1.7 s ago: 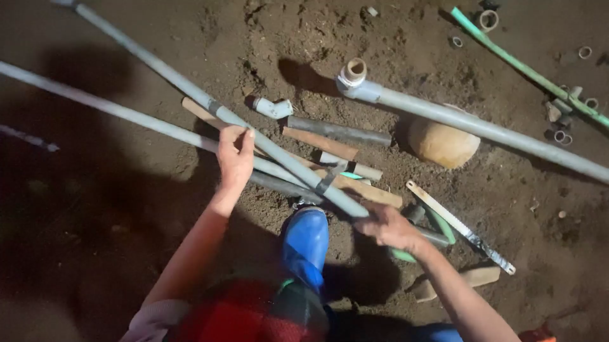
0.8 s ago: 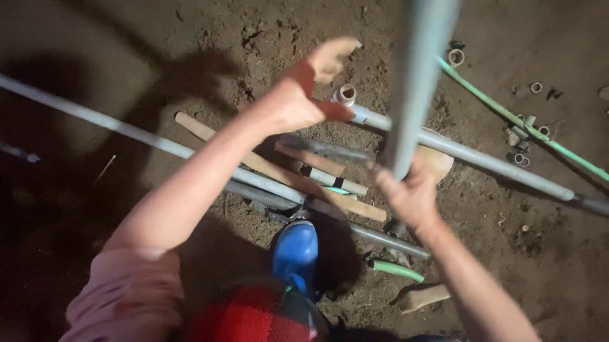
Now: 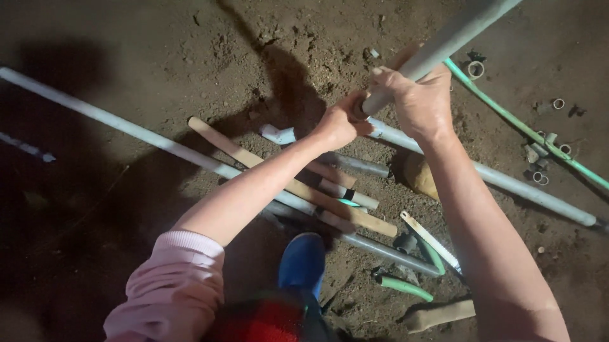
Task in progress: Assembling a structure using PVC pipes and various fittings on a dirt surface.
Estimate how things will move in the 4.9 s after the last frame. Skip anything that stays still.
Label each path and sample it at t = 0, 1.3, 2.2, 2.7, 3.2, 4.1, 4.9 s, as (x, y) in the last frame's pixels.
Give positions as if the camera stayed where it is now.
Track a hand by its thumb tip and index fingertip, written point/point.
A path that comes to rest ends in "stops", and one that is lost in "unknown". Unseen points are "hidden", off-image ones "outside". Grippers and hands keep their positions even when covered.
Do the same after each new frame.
long blue-gray PVC pipe with joint: (447, 43) (429, 43) (417, 43) (427, 38) (418, 31) (415, 38) (423, 81)
long PVC pipe assembly with threaded elbow: (490, 176) (489, 175) (489, 177) (502, 176) (501, 177) (497, 177) (464, 173)
left hand: (369, 131)/(372, 97) (367, 128)/(365, 101) (356, 126)/(360, 102) (354, 123)/(354, 98) (362, 124)/(359, 103) (363, 123)/(359, 103) (345, 128)/(340, 111)
right hand: (378, 75)/(390, 68) (365, 77)/(372, 70) (353, 86)/(363, 82) (360, 81)/(369, 73) (351, 85)/(364, 83) (349, 88)/(357, 87) (373, 152)/(376, 148)

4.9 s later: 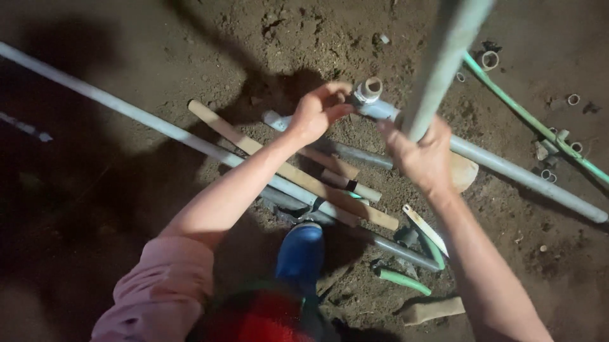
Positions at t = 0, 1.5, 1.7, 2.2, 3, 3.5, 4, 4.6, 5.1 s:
long blue-gray PVC pipe with joint: (449, 52) (217, 100) stops
gray PVC elbow fitting: (276, 121) (283, 117) (281, 118) (302, 123) (344, 131) (339, 66) (389, 51) (392, 56) (271, 101)
short dark gray pipe: (350, 152) (350, 152) (350, 152) (350, 152) (350, 152) (350, 152) (350, 152) (350, 152) (332, 140)
long PVC pipe assembly with threaded elbow: (490, 161) (490, 161) (490, 161) (490, 161) (490, 161) (483, 155) (485, 154) (486, 155) (480, 152)
left hand: (356, 107)/(351, 88) (276, 121)/(282, 102) (276, 128)/(287, 110) (306, 126)/(307, 108) (348, 144)/(339, 105) (341, 72)/(333, 29) (379, 71)/(405, 28) (383, 81)/(388, 42) (273, 108)/(261, 86)
right hand: (387, 131)/(389, 127) (342, 191)/(348, 176) (345, 190)/(348, 180) (349, 175)/(351, 171) (353, 155)/(346, 136) (398, 119)/(403, 104) (388, 123)/(390, 108) (399, 118)/(399, 104) (371, 164)/(377, 149)

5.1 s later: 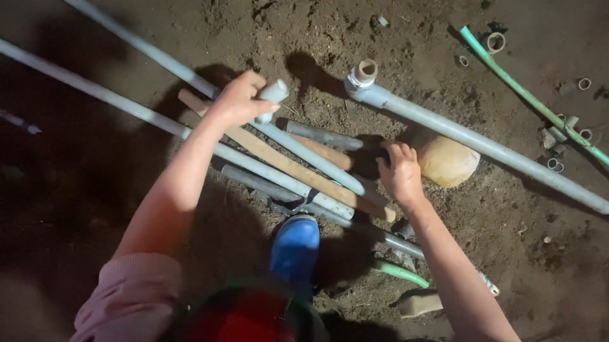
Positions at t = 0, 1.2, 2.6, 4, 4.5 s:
short dark gray pipe: (333, 138) (436, 28) (381, 32) (370, 31) (371, 28)
long PVC pipe assembly with threaded elbow: (490, 148) (490, 148) (499, 144) (524, 149) (524, 148)
left hand: (275, 105)/(264, 84) (364, 96)/(356, 31) (364, 73)/(361, 64) stops
right hand: (377, 162)/(384, 147) (378, 73)/(389, 55) (450, 151)/(457, 150) (453, 150)/(474, 148) (453, 150)/(472, 150)

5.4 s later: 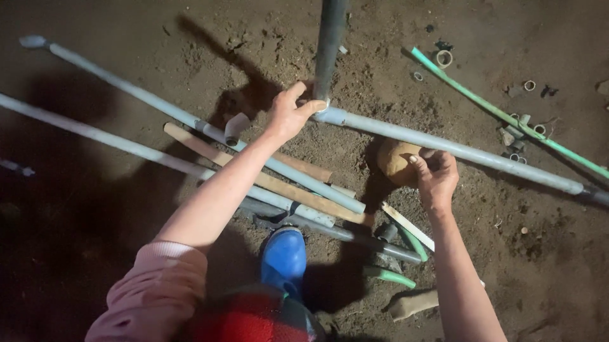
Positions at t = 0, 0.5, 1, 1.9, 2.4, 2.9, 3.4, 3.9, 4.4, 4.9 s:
long blue-gray PVC pipe with joint: (202, 126) (202, 126) (202, 126) (202, 126) (198, 135) (195, 137) (228, 134) (228, 134) (228, 134) (204, 136)
short dark gray pipe: (329, 46) (321, 66) (313, 73) (310, 79) (306, 85) (304, 91) (317, 98) (320, 97) (320, 100) (309, 98)
long PVC pipe assembly with threaded elbow: (462, 151) (448, 148) (440, 150) (433, 148) (425, 144) (421, 145) (444, 148) (447, 150) (442, 150) (433, 145)
long light gray PVC pipe: (128, 146) (128, 146) (128, 146) (128, 146) (128, 146) (128, 146) (128, 146) (151, 161) (189, 129) (179, 112)
left hand: (330, 106)/(319, 97) (325, 107)/(321, 97) (326, 110)/(322, 95) (327, 111)/(320, 101) (324, 112)/(318, 101) (323, 112)/(317, 101) (320, 112)/(311, 103) (320, 111)/(311, 103) (321, 114)/(309, 105) (320, 113)/(306, 98)
right hand: (408, 153)/(424, 154) (413, 157)/(425, 158) (342, 187)/(343, 179) (350, 202)/(350, 192) (325, 188)/(322, 186) (316, 193)/(313, 189) (315, 229)/(315, 207) (316, 235)/(321, 219) (340, 187)/(341, 158) (342, 224)/(344, 195)

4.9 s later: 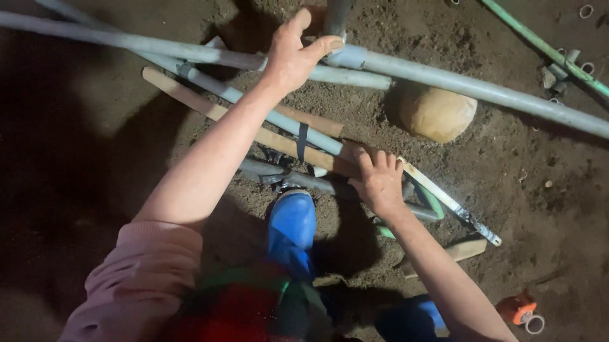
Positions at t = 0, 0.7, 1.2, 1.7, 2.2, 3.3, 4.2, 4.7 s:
long blue-gray PVC pipe with joint: (188, 72) (158, 52) stops
short dark gray pipe: (337, 16) (334, 9) outside outside (315, 169) stops
long PVC pipe assembly with threaded elbow: (485, 91) (484, 87) (493, 103) (496, 101) (492, 94) (490, 87) stops
short green pipe piece: hidden (321, 151) (314, 158) (393, 59) (387, 48) outside (338, 29) (338, 28)
long flat wooden stick: (269, 139) (249, 110) stops
left hand: (340, 44)/(321, 22) (340, 41)/(330, 22) (345, 44)/(336, 30) (335, 45)/(333, 21) (322, 116)/(327, 74) (351, 54)/(349, 14) (346, 50)/(342, 32) (346, 54)/(342, 25)
right hand: (354, 180)/(359, 148) (348, 153)/(344, 170) (327, 168)/(329, 160) (399, 57)/(391, 44) (384, 46)/(385, 44) (345, 20)/outside (332, 43)/(342, 21) (329, 50)/outside

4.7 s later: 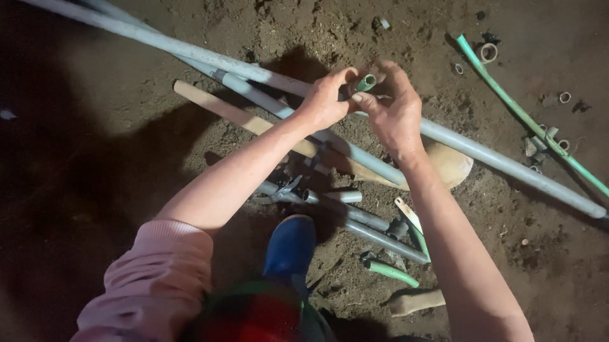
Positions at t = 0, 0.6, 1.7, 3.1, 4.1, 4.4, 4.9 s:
long PVC pipe assembly with threaded elbow: (487, 155) (487, 159) (463, 156) (464, 157) (498, 184) (482, 171) (484, 185)
long light gray PVC pipe: (186, 49) (186, 49) (186, 49) (144, 94) (246, 139) stops
short green pipe piece: (365, 84) (400, 64) (448, 249) stops
left hand: (364, 104)/(365, 80) (368, 107)/(368, 80) (350, 107)/(351, 66) (253, 158)/(252, 139) (327, 102)/(335, 62) (321, 97)/(326, 56) (337, 118)/(342, 83)
right hand: (356, 100)/(380, 59) (393, 56)/(412, 41) (410, 135)/(426, 128) (404, 129)/(427, 121) (414, 131)/(432, 124) (559, 189)/(571, 197) (562, 213)/(590, 231)

